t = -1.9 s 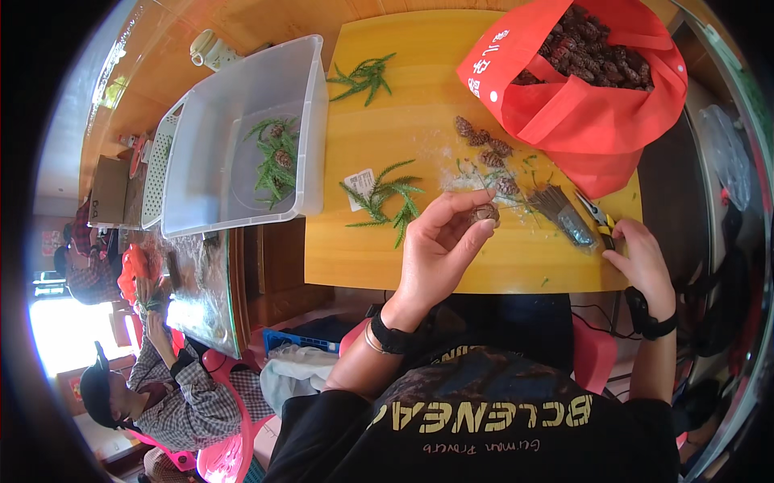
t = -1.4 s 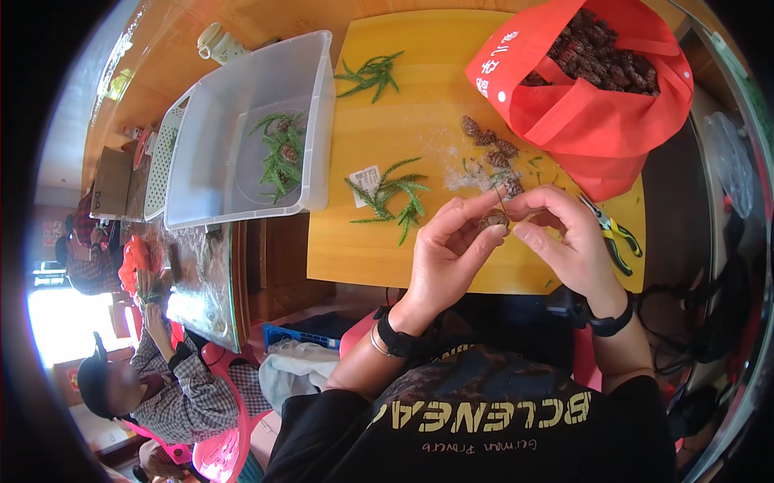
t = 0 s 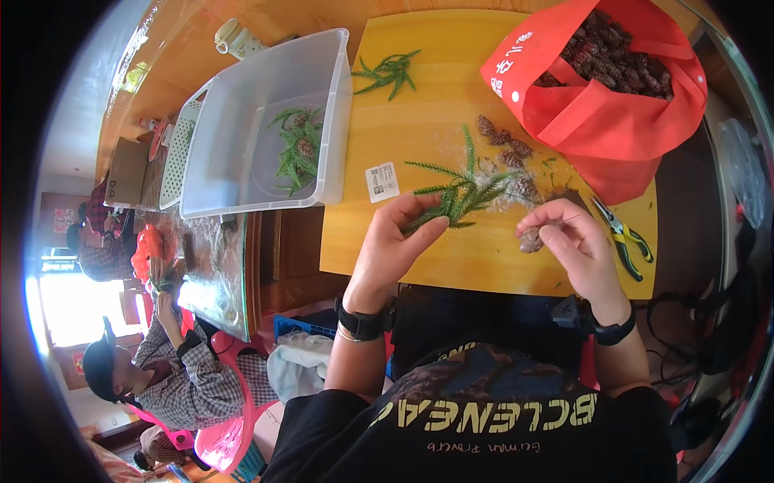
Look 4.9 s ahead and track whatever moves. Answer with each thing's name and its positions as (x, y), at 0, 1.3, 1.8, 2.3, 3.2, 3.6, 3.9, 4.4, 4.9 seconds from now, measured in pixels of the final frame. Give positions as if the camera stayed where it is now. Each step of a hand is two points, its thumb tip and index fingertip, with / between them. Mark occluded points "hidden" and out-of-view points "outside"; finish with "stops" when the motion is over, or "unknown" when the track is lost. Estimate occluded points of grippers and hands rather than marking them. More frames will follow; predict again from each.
small brown pine cone with wire: (531, 240) (544, 276) (552, 266) (571, 226) (510, 244) (513, 239) (515, 233) (519, 237) (525, 235)
green artificial pine sprig: (460, 193) (506, 258) (505, 259) (497, 234) (498, 234) (497, 232) (498, 234) (499, 235) (508, 233)
left hand: (438, 221)/(439, 201) (504, 284)/(508, 215) (494, 265)/(487, 250) (479, 241)/(470, 226) (491, 240)/(484, 220) (490, 240)/(485, 222) (494, 241)/(490, 226) (504, 249)/(491, 230) (502, 240)/(497, 224)
right hand: (545, 229)/(529, 224) (544, 258)/(534, 258) (551, 250)/(541, 251) (585, 214)/(571, 210) (505, 259)/(518, 219) (511, 252)/(504, 209) (512, 247)/(510, 214) (517, 250)/(509, 216) (515, 247)/(513, 211)

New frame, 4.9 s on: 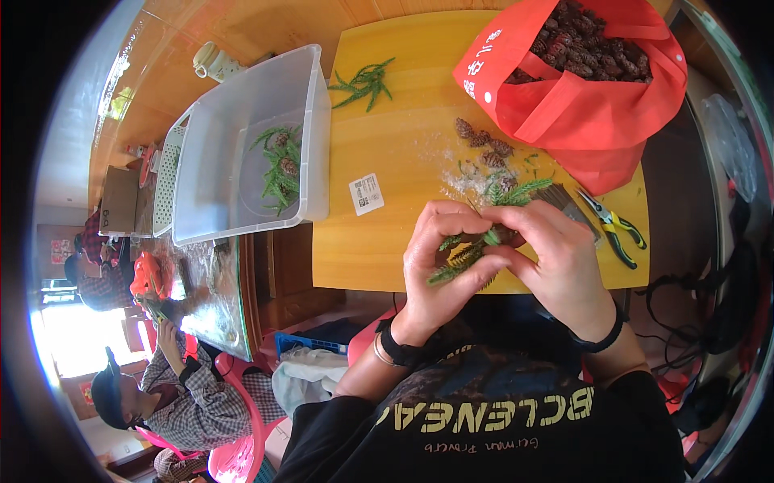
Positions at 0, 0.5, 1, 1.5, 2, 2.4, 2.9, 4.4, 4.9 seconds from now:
green artificial pine sprig: (486, 238) (489, 234) (493, 234) (491, 234) (502, 240) (514, 256) (517, 263) (522, 264) (520, 256)
left hand: (485, 243)/(479, 228) (478, 241)/(475, 230) (487, 247)/(481, 241) (498, 250)/(477, 235) (503, 257)/(485, 250) (514, 275)/(498, 272) (514, 285)/(501, 280) (522, 276)/(511, 270) (520, 273)/(511, 269)
right hand: (499, 248)/(493, 214) (506, 248)/(502, 217) (510, 249)/(504, 218) (513, 250)/(498, 210) (543, 241)/(538, 178) (530, 266)/(523, 225) (530, 277)/(526, 245) (532, 259)/(544, 246) (532, 262)/(534, 255)

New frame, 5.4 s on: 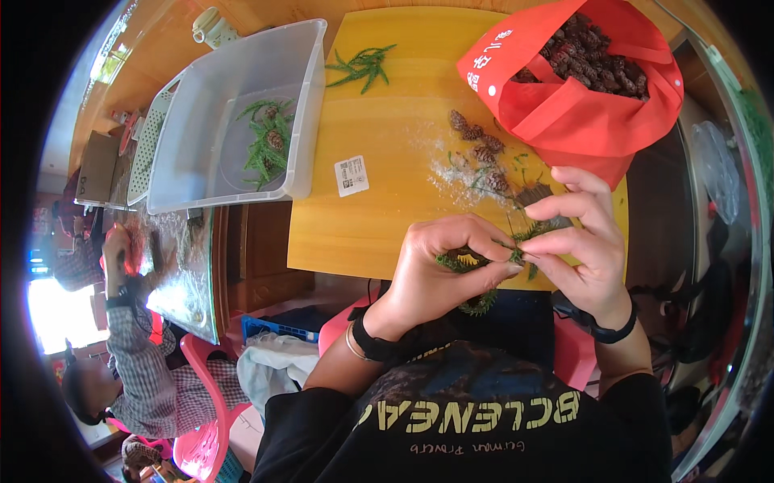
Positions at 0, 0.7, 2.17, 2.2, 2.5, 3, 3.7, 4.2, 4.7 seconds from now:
small brown pine cone with wire: hidden hidden (475, 288) (478, 289) (472, 307) (474, 312) (487, 276) (465, 243) (445, 214)
green artificial pine sprig: (510, 256) (510, 285) (494, 293) (496, 293) (495, 311) (493, 317) (495, 285) (473, 173) (458, 207)
yellow and black needle-nose pliers: hidden hidden (604, 254) (602, 256) (559, 260) (551, 271) (565, 251) (556, 226) (531, 247)
left hand: (510, 269)/(502, 262) (509, 291)/(501, 279) (465, 279)/(452, 250) (465, 282)/(453, 253) (468, 296)/(461, 266) (471, 299)/(468, 273) (490, 272)/(471, 252) (486, 211)/(485, 213) (443, 208)/(429, 197)
right hand: (527, 254)/(535, 246) (534, 275)/(532, 248) (622, 268)/(600, 259) (613, 277)/(595, 266) (575, 287)/(586, 271) (577, 291)/(580, 268) (587, 276)/(596, 256) (576, 256)/(589, 241) (543, 276)/(557, 258)

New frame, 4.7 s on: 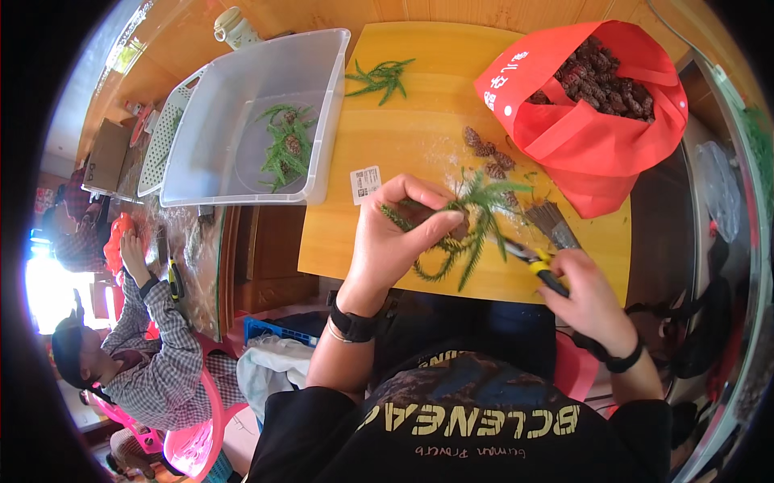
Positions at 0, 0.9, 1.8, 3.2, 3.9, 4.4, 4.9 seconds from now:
small brown pine cone with wire: (458, 226) (489, 305) hidden hidden hidden (499, 307) hidden
green artificial pine sprig: (470, 220) (502, 316) (493, 265) (500, 258) (503, 287) (511, 311) (508, 278)
left hand: (457, 220)/(443, 209) (495, 290)/(490, 273) (501, 273)/(496, 265) (509, 265)/(502, 263) (511, 292)/(505, 280) (508, 295)/(505, 277) (507, 271)/(500, 262)
right hand: (547, 289)/(560, 272) (522, 278)/(524, 273) (524, 262)/(530, 253) (535, 244)/(544, 237) (535, 273)/(545, 254) (541, 279)/(539, 258) (547, 265)/(551, 244)

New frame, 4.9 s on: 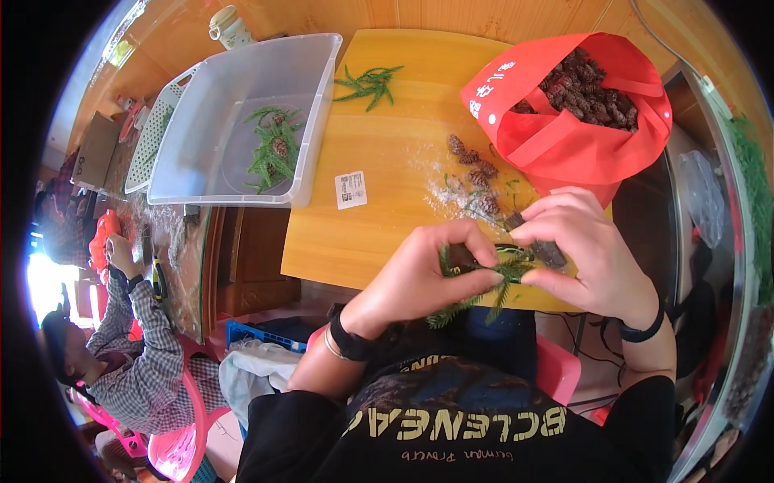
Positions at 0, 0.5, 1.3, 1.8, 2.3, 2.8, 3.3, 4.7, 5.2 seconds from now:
small brown pine cone with wire: hidden hidden hidden (485, 309) (492, 296) (491, 297) hidden (443, 269) (436, 271)
green artificial pine sprig: (491, 283) (484, 274) (498, 259) (497, 315) (496, 300) (494, 300) (492, 279) (455, 269) (447, 274)
yellow and black needle-nose pliers: (512, 260) (512, 260) (512, 260) (512, 260) (512, 260) (512, 260) (512, 260) (490, 264) (495, 254)
left hand: (490, 275)/(483, 267) (498, 282)/(493, 274) (497, 273)/(491, 265) (496, 293)/(490, 278) (496, 285)/(487, 273) (498, 296)/(489, 279) (493, 278)/(485, 266) (447, 246)/(449, 230) (445, 237)/(446, 235)
right hand: (530, 269)/(533, 249) (526, 267)/(533, 254) (530, 256)/(538, 244) (533, 274)/(532, 261) (534, 263)/(539, 240) (536, 267)/(538, 257) (531, 262)/(539, 230) (504, 287)/(506, 254) (526, 284)/(524, 272)

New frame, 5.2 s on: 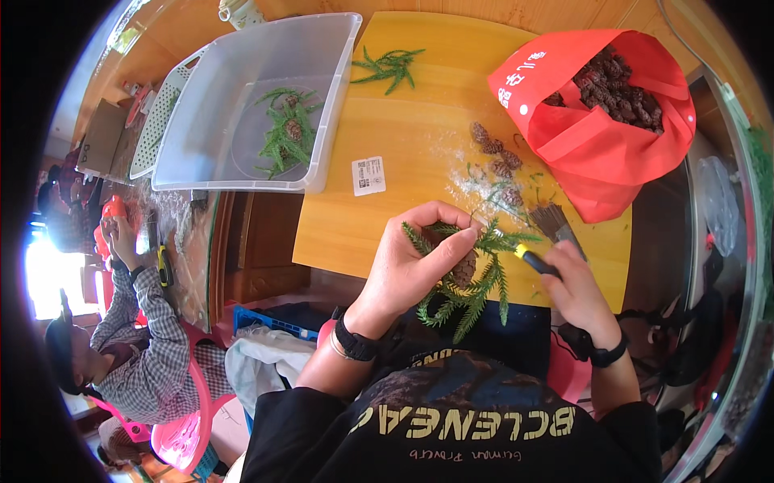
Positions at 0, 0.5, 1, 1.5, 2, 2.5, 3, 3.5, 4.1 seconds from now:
small brown pine cone with wire: (462, 267) (474, 275) (479, 287) (480, 287) (470, 283) (460, 299) (457, 307) (459, 307) (462, 295)
green artificial pine sprig: (474, 270) (480, 281) (482, 295) (483, 295) (478, 290) (473, 312) (470, 321) (468, 320) (474, 304)
yellow and black needle-nose pliers: (519, 249) (535, 241) (522, 247) (525, 248) (548, 232) (558, 256) (550, 272) stops
left hand: (474, 232)/(474, 229) (487, 241)/(485, 237) (495, 257)/(491, 249) (495, 259)/(494, 252) (483, 253)/(486, 250) (480, 263)/(483, 269) (479, 277)/(486, 283) (481, 281)/(486, 282) (481, 274)/(487, 273)
right hand: (547, 281)/(545, 268) (539, 298)/(555, 281) (527, 294)/(555, 285) (531, 295)/(555, 284) (548, 281)/(559, 276) (564, 307)/(575, 280) (554, 313)/(569, 290) (555, 315)/(574, 296) (555, 317)/(574, 294)

